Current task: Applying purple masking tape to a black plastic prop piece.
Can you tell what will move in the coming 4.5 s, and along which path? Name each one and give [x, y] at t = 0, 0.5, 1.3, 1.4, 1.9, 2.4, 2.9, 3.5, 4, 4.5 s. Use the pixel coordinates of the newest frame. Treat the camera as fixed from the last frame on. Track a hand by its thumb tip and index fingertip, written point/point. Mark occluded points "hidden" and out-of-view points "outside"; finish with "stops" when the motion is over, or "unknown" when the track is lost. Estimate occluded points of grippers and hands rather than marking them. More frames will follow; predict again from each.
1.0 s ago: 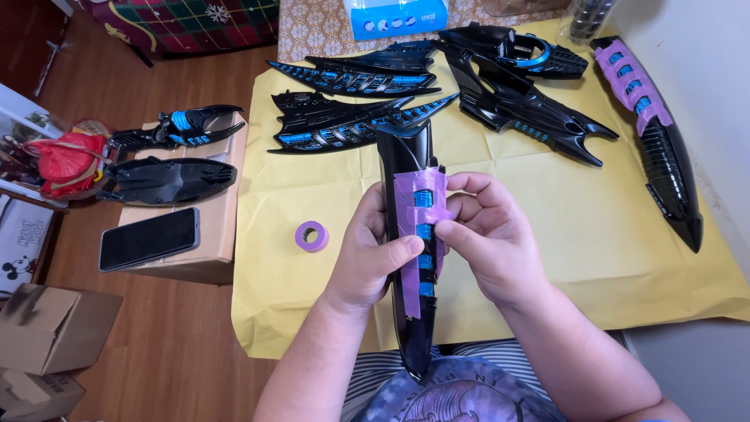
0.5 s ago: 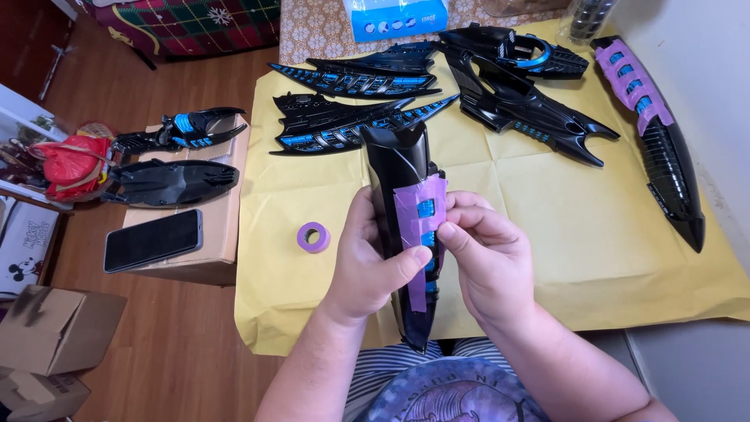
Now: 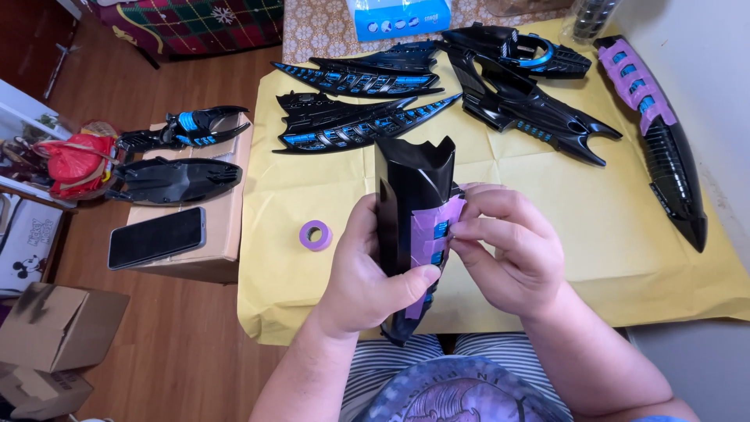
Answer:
right hand: [448, 237]/[455, 230] [453, 236]/[456, 234] [454, 240]/[460, 240] [457, 238]/[465, 238] [447, 244]/[451, 239] [460, 247]/[458, 245] [465, 244]/[468, 243] [465, 252]/[467, 247] [456, 246]/[456, 244] [438, 241]/[472, 209]

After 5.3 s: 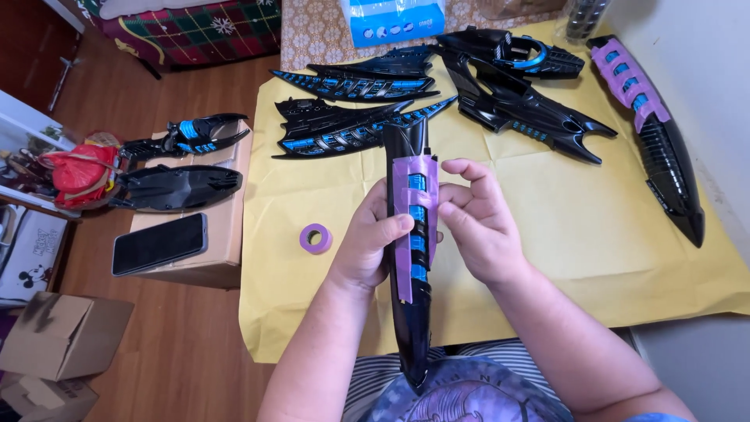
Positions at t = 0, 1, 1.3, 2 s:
long black plastic prop piece with purple tape: [411, 244] [417, 249] [418, 244] [392, 206]
left hand: [420, 222]/[418, 185] [440, 201]/[425, 187] [431, 193]/[418, 183] [365, 194]/[374, 175]
right hand: [440, 207]/[448, 167] [443, 197]/[456, 159] [448, 189]/[459, 160] [439, 293]/[441, 227]

